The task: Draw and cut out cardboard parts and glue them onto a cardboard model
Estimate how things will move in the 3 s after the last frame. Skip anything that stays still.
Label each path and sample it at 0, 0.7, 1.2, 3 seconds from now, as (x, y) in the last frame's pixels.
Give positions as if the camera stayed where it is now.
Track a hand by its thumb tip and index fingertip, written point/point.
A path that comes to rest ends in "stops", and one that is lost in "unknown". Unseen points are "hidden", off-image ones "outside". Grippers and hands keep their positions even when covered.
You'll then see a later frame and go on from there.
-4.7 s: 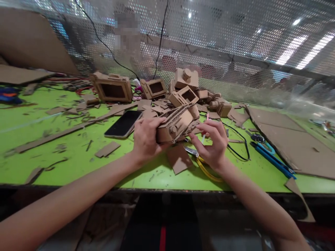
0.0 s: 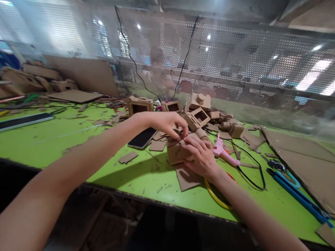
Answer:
cardboard camera model: (179, 149) (185, 150) (186, 150) (188, 149)
small cardboard button piece: (182, 142) (191, 140) (194, 139) hidden
left hand: (179, 138)/(186, 138) (186, 140)/(190, 139) (189, 139)/(191, 140) unknown
right hand: (185, 155)/(182, 147) (192, 157)/(190, 144) (195, 156)/(193, 138) (197, 158)/(197, 140)

